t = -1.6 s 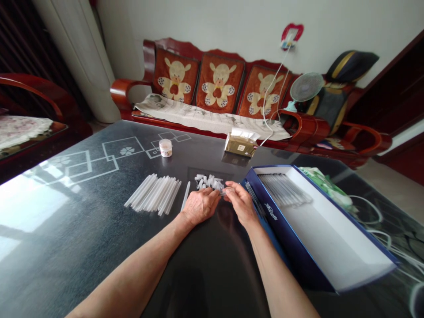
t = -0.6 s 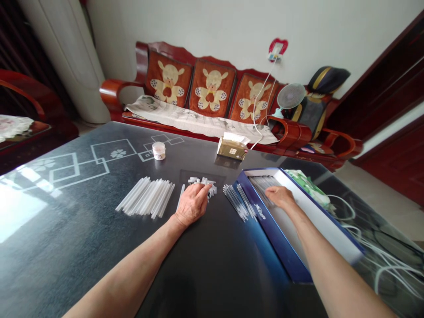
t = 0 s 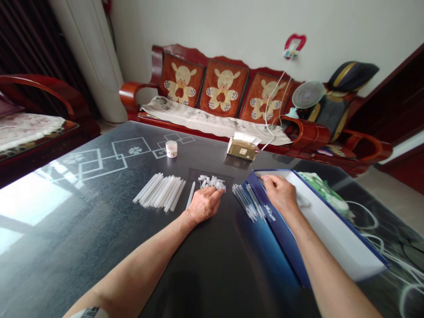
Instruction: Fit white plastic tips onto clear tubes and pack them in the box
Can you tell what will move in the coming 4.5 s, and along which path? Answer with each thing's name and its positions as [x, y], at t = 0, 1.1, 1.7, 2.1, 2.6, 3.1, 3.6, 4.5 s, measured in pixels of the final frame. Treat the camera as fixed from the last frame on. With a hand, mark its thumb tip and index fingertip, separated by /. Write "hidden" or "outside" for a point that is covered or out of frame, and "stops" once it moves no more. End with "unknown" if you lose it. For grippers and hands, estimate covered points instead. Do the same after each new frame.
clear plastic pen tube: [191, 195] [195, 188] [216, 200] [215, 202] [202, 197] stops
left hand: [218, 196]/[224, 191] [194, 191]/[196, 188] [214, 202]/[211, 201] [225, 208]/[223, 205] [222, 200]/[223, 194] [222, 200]/[222, 196] stops
right hand: [265, 180]/[259, 179] [229, 197]/[224, 195] [229, 197]/[225, 195] [232, 195]/[228, 193] [243, 196]/[242, 195] [239, 199]/[238, 203] [233, 189]/[234, 186] [228, 191]/[223, 192]

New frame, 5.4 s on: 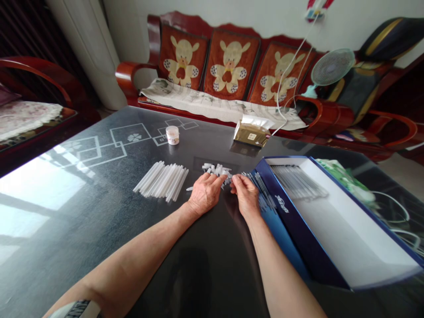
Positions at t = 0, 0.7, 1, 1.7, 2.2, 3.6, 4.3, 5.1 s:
left hand: [220, 183]/[226, 175] [214, 176]/[216, 169] [215, 177]/[218, 170] [220, 182]/[223, 177] [213, 173]/[215, 167] [220, 182]/[223, 177] [222, 181]/[222, 180] [225, 184]/[226, 181]
right hand: [234, 177]/[233, 176] [219, 187]/[217, 184] [224, 183]/[224, 180] [234, 178]/[233, 173] [220, 188]/[216, 180] [227, 178]/[226, 176] [226, 181]/[225, 177] [230, 182]/[228, 185]

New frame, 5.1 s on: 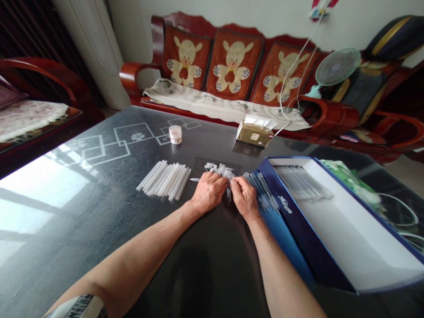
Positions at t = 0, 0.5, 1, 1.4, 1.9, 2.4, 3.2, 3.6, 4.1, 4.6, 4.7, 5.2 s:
clear plastic pen tube: [208, 181] [208, 181] [208, 182] [209, 181] [213, 170] [209, 170] [215, 181] [215, 182] [217, 182] stops
translucent white pen cap: hidden hidden hidden hidden hidden [225, 185] [237, 177] [234, 178] [233, 178] [230, 180] [229, 180] hidden
left hand: [228, 184]/[228, 181] [228, 185]/[229, 182] [228, 185]/[228, 183] [228, 185]/[230, 181] [213, 164]/[216, 171] [213, 167]/[216, 162] [225, 181]/[226, 175] [226, 184]/[226, 180] [226, 183]/[223, 188] [226, 184]/[221, 187] stops
right hand: [233, 181]/[230, 185] [234, 182]/[231, 186] [234, 182]/[231, 186] [233, 180]/[230, 185] [233, 181]/[228, 185] [225, 189]/[227, 186] [238, 177]/[240, 174] [238, 178]/[240, 174] [239, 176]/[235, 172] [236, 176]/[233, 177] stops

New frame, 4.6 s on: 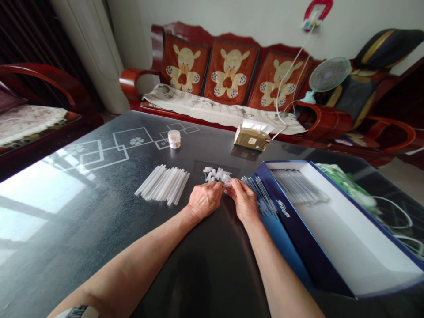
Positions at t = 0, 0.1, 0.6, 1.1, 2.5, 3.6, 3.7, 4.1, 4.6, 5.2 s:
clear plastic pen tube: [215, 186] [215, 186] [216, 189] [217, 189] [301, 184] hidden hidden hidden hidden hidden
clear plastic pen tube: hidden hidden hidden hidden hidden hidden hidden [192, 183] [197, 180] [216, 171]
left hand: [224, 188]/[220, 191] [224, 188]/[220, 190] [222, 190]/[220, 191] [222, 190]/[221, 190] [211, 179]/[214, 167] [185, 182]/[183, 185] [184, 185]/[182, 187] [193, 186]/[188, 186] [194, 190]/[198, 174] [214, 177]/[213, 174]
right hand: [234, 180]/[231, 181] [233, 180]/[231, 181] [232, 179]/[232, 183] [232, 179]/[232, 184] [304, 187]/[299, 185] [234, 194]/[229, 191] [234, 194]/[229, 191] [234, 194]/[229, 191] [234, 193]/[229, 190] [233, 194]/[229, 187]

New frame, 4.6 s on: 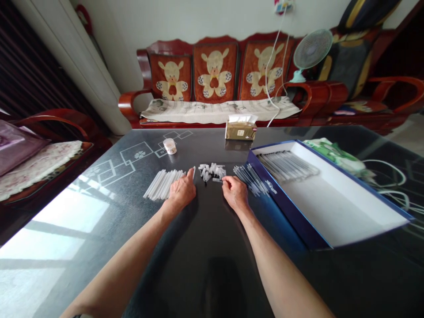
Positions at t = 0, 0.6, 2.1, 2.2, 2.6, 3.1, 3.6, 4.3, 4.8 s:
clear plastic pen tube: [192, 177] [206, 166] [199, 177] [199, 178] [199, 180] [200, 181] [200, 180] [198, 177] [193, 177]
thin pen refill: hidden hidden [245, 170] [241, 172] [228, 172] [221, 174] hidden hidden hidden
left hand: [191, 185]/[192, 171] [205, 171]/[205, 168] [210, 172]/[212, 164] [210, 172]/[212, 164] [214, 174]/[214, 169] [216, 178]/[216, 173] [216, 178]/[216, 177] [210, 174]/[215, 168] [200, 168]/[203, 160]
right hand: [226, 181]/[221, 180] [225, 182]/[221, 177] [242, 165]/[244, 161] [239, 165]/[241, 160] [233, 165]/[228, 168] [228, 169]/[223, 171] [221, 172]/[219, 172] [220, 172]/[220, 171] [209, 185]/[202, 181]

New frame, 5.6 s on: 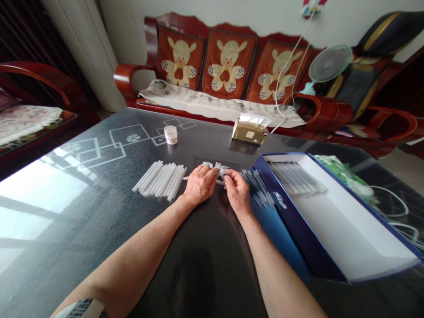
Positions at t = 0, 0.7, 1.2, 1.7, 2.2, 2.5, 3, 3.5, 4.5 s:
left hand: [217, 175]/[219, 171] [218, 177]/[221, 173] [217, 177]/[219, 173] [220, 180]/[220, 178] stops
right hand: [226, 176]/[225, 171] [223, 177]/[222, 173] [222, 178]/[221, 173] [224, 177]/[223, 181] [226, 178]/[224, 179] [227, 175]/[225, 182] [228, 174]/[226, 184] stops

